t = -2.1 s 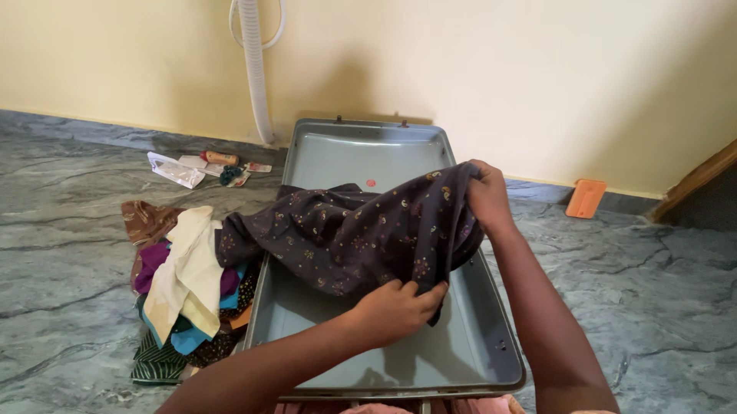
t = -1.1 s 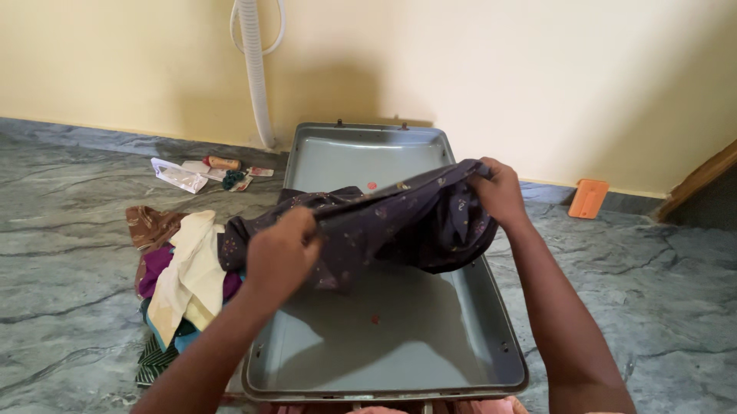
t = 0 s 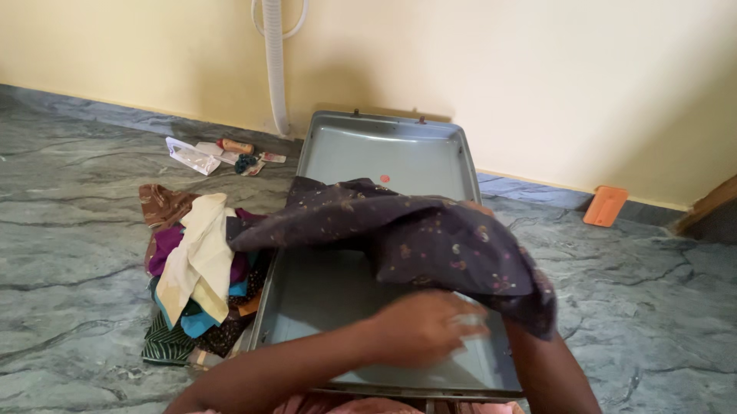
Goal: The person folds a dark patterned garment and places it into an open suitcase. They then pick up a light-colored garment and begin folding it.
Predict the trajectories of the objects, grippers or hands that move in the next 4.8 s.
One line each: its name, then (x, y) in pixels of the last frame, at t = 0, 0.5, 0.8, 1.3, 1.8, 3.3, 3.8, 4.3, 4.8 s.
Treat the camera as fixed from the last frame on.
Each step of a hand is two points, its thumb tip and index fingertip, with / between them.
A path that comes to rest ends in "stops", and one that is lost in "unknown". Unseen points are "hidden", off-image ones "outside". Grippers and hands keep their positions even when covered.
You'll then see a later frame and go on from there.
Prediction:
dark patterned garment: (409, 236) (400, 239) (443, 199) (474, 127) (514, 80) (383, 267) (391, 275) (396, 288) (392, 284)
left hand: (461, 350)/(484, 334) (346, 253)/(338, 226) (337, 129)/(349, 104) (335, 28)/(353, 36) (284, 8)/(305, 8) (308, 376)/(339, 349) (276, 348)/(297, 314) (255, 346)/(265, 328) (272, 281)/(278, 263)
right hand: (468, 243)/(461, 234) (473, 228)/(468, 223) (604, 165)/(581, 162) (682, 70)/(673, 58) (680, 99)/(693, 80) (548, 336)/(551, 341) outside/(559, 381) (628, 390)/(623, 405) (674, 323)/(664, 334)

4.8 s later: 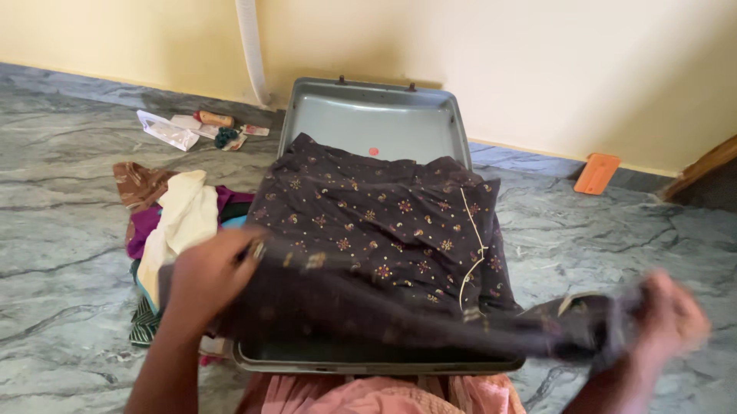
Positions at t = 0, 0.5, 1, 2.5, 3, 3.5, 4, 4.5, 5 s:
dark patterned garment: (380, 253) (386, 204) (379, 204) (427, 215) (423, 219) (424, 217) (434, 214) stops
left hand: (254, 255)/(259, 236) (330, 149)/(318, 126) (267, 222)/(252, 213) (380, 212)/(363, 192) (358, 193)/(362, 194) (358, 194)/(362, 186) (390, 220)/(393, 204) (410, 246)/(407, 213) (397, 238)/(392, 207)
right hand: (657, 280)/(647, 292) (493, 149)/(519, 138) (386, 260)/(394, 239) (390, 259)/(375, 237) (405, 224)/(400, 217) (425, 226)/(426, 213) (401, 244)/(393, 228) (393, 252)/(393, 238) (386, 257)/(396, 225)

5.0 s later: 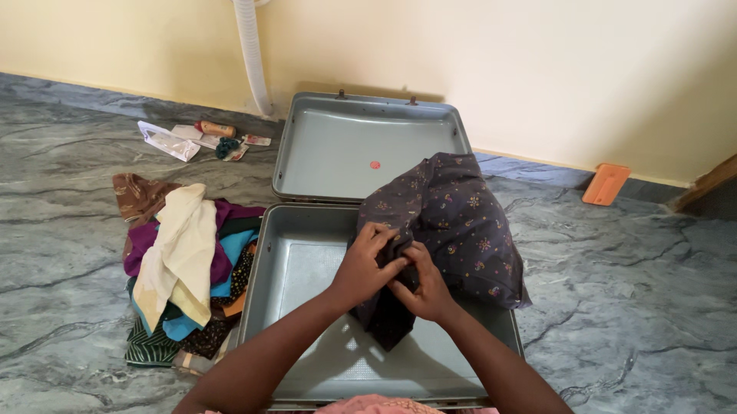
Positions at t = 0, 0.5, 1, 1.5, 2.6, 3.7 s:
dark patterned garment: (438, 236) (435, 230) (439, 235) (431, 241) (435, 250) (736, 209)
left hand: (402, 262)/(397, 230) (392, 254)/(401, 238) (406, 272)/(403, 243) (410, 278)/(413, 243) (443, 362)/(449, 346) unknown
right hand: (390, 281)/(401, 248) (411, 259)/(431, 226) (417, 265)/(415, 251) (451, 227)/(460, 219) (489, 176)/(498, 165) outside

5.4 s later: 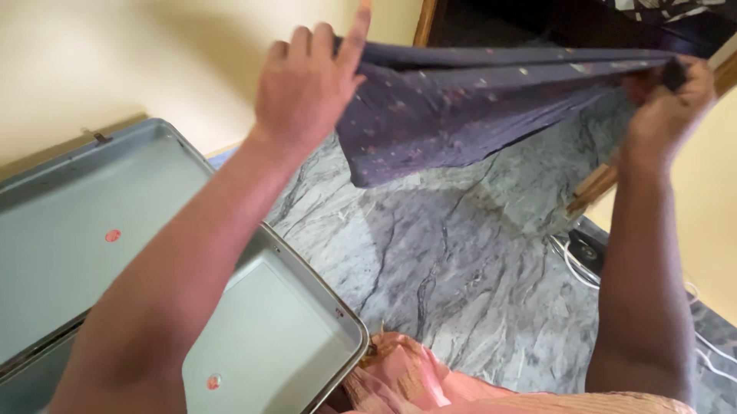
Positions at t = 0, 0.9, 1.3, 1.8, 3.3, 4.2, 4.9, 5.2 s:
dark patterned garment: (472, 109) (445, 228) (429, 264) (428, 266) (452, 292) (449, 309) (296, 146) (201, 242)
left hand: (357, 82)/(354, 30) (351, 202)/(336, 207) (321, 244)/(312, 233) (357, 270)/(352, 250) (417, 331)/(407, 315) (417, 253)/(419, 267) (222, 139)/(241, 158) (147, 378)/(151, 369)
right hand: (657, 78)/(668, 61) (427, 117)/(435, 100) (371, 297)/(382, 270) (471, 358)/(465, 326) (369, 318)/(374, 305) (400, 326)/(398, 313) (372, 263)/(370, 248) (348, 277)/(342, 261)

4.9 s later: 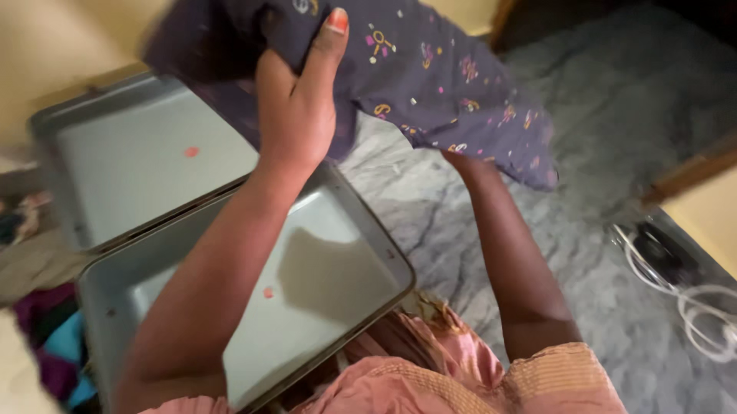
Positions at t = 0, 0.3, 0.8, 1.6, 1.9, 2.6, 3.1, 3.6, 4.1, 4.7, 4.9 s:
dark patterned garment: (374, 75) (268, 161) (286, 229) (305, 239) (301, 260) (297, 261) (321, 250) (270, 268) (273, 272) (275, 276) (268, 273)
left hand: (338, 35)/(346, 63) (228, 262)/(230, 256) (309, 326)/(287, 279) (233, 335)/(243, 289) (239, 363)/(261, 326) (292, 333)/(292, 297) (330, 243)/(319, 212) (297, 267)/(285, 243) (308, 270)/(297, 250) (322, 272)/(315, 257) (308, 261)/(308, 251)
right hand: (418, 213)/(419, 198) (392, 223)/(388, 207) (382, 238)/(380, 226) (417, 259)/(421, 244) (429, 283)/(429, 269) (402, 251)/(403, 228) (404, 227)/(394, 179) (298, 281)/(287, 249) (321, 208)/(322, 197) (320, 225)/(339, 208) (318, 210)/(333, 199)

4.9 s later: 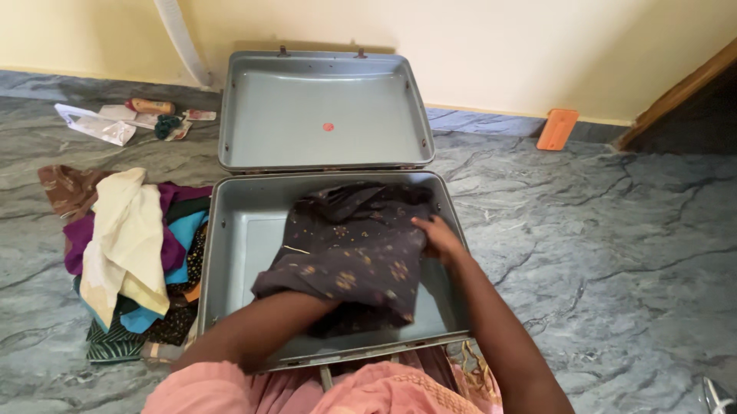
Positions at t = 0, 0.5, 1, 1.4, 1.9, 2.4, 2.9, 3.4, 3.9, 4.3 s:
dark patterned garment: (351, 253) (334, 244) (348, 253) (348, 239) (346, 191) (336, 260) (337, 273) (336, 272) (329, 275) (330, 273)
left hand: (394, 257)/(395, 249) (317, 213)/(334, 217) (245, 184)/(263, 188) (225, 218)/(201, 161) (221, 138)/(226, 121) (243, 321)/(261, 310) (322, 301)/(322, 263) (321, 298)/(320, 250) (299, 262)/(271, 232) (274, 265)/(255, 264)
right hand: (414, 219)/(427, 216) (445, 233)/(442, 191) (470, 208)/(467, 197) (468, 196)/(463, 181) (460, 148)/(458, 137) (438, 304)/(439, 298) (371, 288)/(369, 264) (351, 293)/(342, 249) (335, 305)/(327, 257) (332, 309)/(327, 259)

